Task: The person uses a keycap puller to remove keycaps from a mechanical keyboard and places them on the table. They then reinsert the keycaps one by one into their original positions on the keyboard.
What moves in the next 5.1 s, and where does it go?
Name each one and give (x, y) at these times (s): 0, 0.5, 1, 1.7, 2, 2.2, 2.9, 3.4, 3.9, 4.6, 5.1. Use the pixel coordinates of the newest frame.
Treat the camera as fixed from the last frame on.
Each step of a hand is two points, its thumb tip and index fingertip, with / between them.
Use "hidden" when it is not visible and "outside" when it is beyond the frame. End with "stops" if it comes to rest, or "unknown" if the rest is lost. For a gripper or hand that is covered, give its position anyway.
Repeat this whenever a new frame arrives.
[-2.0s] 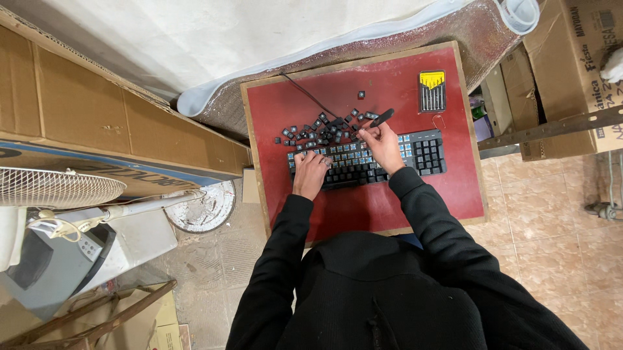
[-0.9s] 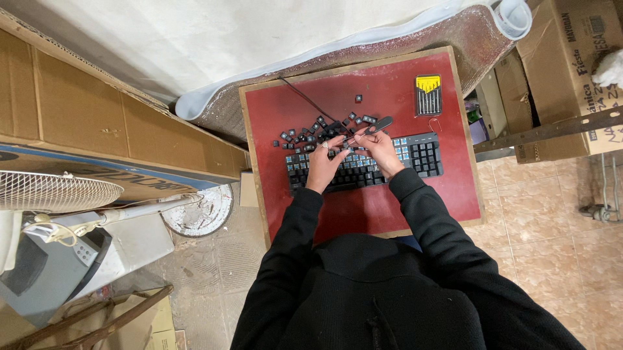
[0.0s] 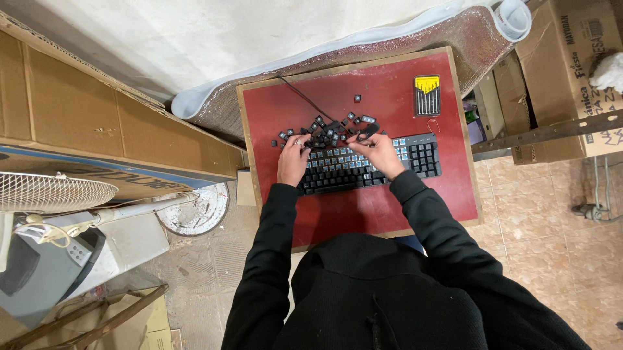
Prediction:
black keycap puller: (366, 132) (331, 158) (323, 168) (327, 168) (328, 171) (327, 173) (347, 149) (343, 154) (355, 141) (357, 143) (349, 145)
small black keycap: hidden hidden hidden hidden hidden hidden (315, 163) (321, 167) (318, 150) (323, 156) (298, 146)
left hand: (307, 148)/(310, 136) (303, 177)/(298, 161) (316, 188)/(297, 161) (321, 199)/(298, 165) (319, 199)/(298, 165) (318, 198)/(299, 165) (314, 166)/(313, 155) (321, 167)/(323, 161) (312, 150)/(317, 143) (313, 154)/(319, 146) (304, 146)/(302, 140)
right hand: (348, 145)/(351, 139) (322, 167)/(322, 162) (316, 172)/(323, 173) (318, 173)/(323, 171) (320, 173)/(322, 172) (316, 171)/(318, 172) (325, 155)/(322, 159) (325, 162)/(324, 160) (335, 143)/(331, 145) (336, 148)/(331, 147) (329, 151)/(328, 148)

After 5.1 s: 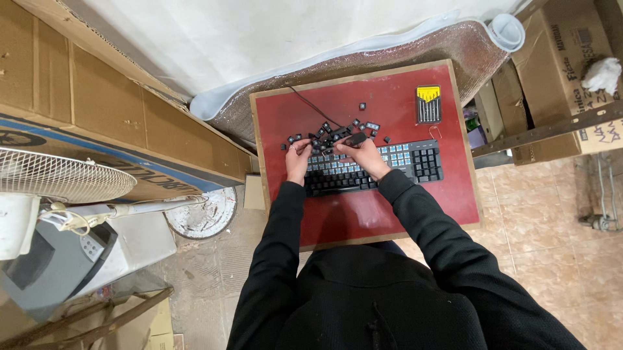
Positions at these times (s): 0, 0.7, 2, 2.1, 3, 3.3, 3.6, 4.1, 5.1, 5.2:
black keycap puller: (353, 140) (325, 169) (335, 135) (338, 136) (342, 127) stops
small black keycap: hidden hidden (308, 154) (312, 151) (314, 141) stops
left hand: (311, 145)/(309, 139) (316, 189)/(308, 164) (315, 168)/(303, 146) (313, 159)/(309, 146) (319, 144)/(317, 130) (315, 141)/(317, 132) (311, 139)/(315, 130) (314, 141)/(314, 129) (305, 134)/(312, 131) (305, 133)/(312, 130)
right hand: (335, 146)/(334, 143) (318, 173)/(317, 168) (318, 144)/(317, 146) (320, 143)/(319, 144) (325, 130)/(326, 135) stops

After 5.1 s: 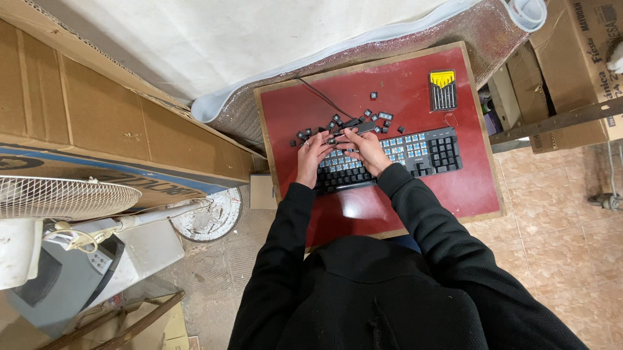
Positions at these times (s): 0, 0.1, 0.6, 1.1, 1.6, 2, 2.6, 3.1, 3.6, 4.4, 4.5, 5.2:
black keycap puller: (360, 128) (361, 129) (341, 161) (333, 165) (329, 167) (329, 152) (351, 132) (355, 126) (351, 132) (331, 163) (329, 164) (319, 166)
small black keycap: hidden hidden hidden hidden hidden (314, 157) (330, 144) (334, 140) (330, 140) hidden hidden hidden
left hand: (321, 135)/(327, 132) (321, 134)/(327, 131) (309, 167)/(308, 152) (328, 192)/(314, 165) (328, 194)/(316, 165) (329, 190)/(316, 161) (329, 149)/(328, 137) (332, 140)/(331, 138) (329, 139)/(331, 132) (318, 177)/(310, 159) (323, 187)/(310, 161) (325, 197)/(314, 163)
right hand: (343, 128)/(340, 133) (345, 127)/(341, 132) (333, 167)/(332, 163) (327, 171)/(328, 166) (326, 171)/(328, 168) (322, 156)/(320, 152) (333, 141)/(334, 141) (336, 133)/(336, 135) (335, 137)/(335, 134) (325, 169)/(324, 163) (324, 171)/(323, 165) (318, 170)/(321, 168)

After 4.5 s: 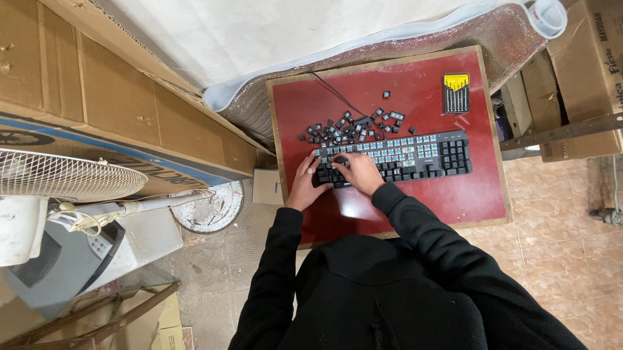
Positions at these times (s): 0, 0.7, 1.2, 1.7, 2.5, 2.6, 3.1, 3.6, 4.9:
black keycap puller: (340, 159) (329, 162) (333, 159) (337, 153) (331, 163) (332, 166) (320, 159) (359, 135) (365, 136)
left hand: (332, 183)/(321, 156) (333, 193)/(324, 158) (332, 192)/(323, 160) (333, 191)/(323, 160) (332, 192)/(323, 160) (332, 193)/(323, 161) (331, 191)/(323, 161) (333, 160)/(328, 143) (327, 138)/(331, 132)
right hand: (335, 166)/(334, 160) (328, 166)/(331, 164) (329, 166)/(334, 165) (334, 162)/(340, 163) (332, 169)/(330, 166) (335, 172)/(331, 167) (327, 168)/(324, 163) (343, 143)/(347, 142) (347, 138)/(349, 141)

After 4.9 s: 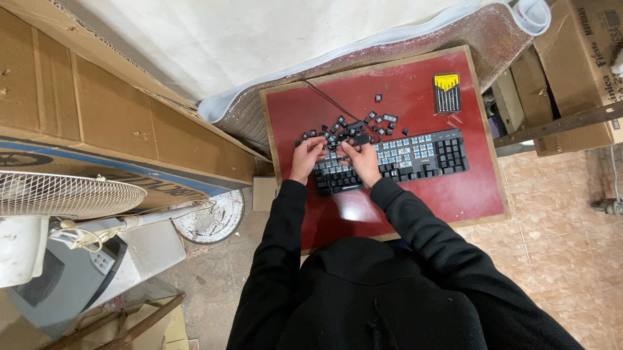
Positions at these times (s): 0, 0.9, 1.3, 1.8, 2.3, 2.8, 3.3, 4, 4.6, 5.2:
black keycap puller: (358, 141) (323, 168) (320, 168) (325, 163) (354, 128) (350, 132) (360, 135) (332, 152) (335, 155) (348, 143)
small black keycap: hidden hidden hidden hidden (317, 159) (321, 150) (325, 148) (316, 163) (316, 168) (303, 162)
left hand: (321, 145)/(325, 138) (326, 197)/(311, 158) (329, 198)/(316, 155) (328, 199)/(315, 155) (325, 166)/(313, 140) (322, 155)/(321, 142) (324, 155)/(322, 142) (325, 162)/(324, 148) (326, 161)/(326, 149) (303, 163)/(305, 153)
right hand: (341, 144)/(343, 146) (321, 172)/(322, 169) (320, 173)/(320, 169) (318, 167)/(319, 166) (338, 134)/(339, 138) (335, 135)/(336, 140) (346, 135)/(343, 141) (327, 156)/(331, 159) (327, 158)/(327, 154) (346, 151)/(345, 149)

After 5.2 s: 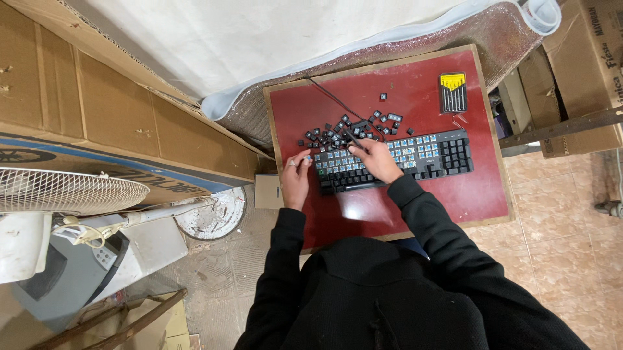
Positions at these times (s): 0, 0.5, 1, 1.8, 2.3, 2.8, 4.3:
black keycap puller: (353, 140) (367, 126) (330, 164) (316, 171) (316, 172) (315, 173) (323, 174)
left hand: (307, 160)/(309, 150) (320, 175)/(318, 168) (320, 172)/(320, 167) (317, 173)/(313, 168) (312, 175)/(313, 173) (311, 174)/(309, 176) (329, 195)/(316, 165)
right hand: (350, 148)/(350, 146) (364, 140)/(371, 127) (332, 170)/(333, 163) (327, 174)/(326, 169) (329, 175)/(326, 169) (327, 174)/(325, 166) (321, 176)/(320, 173)

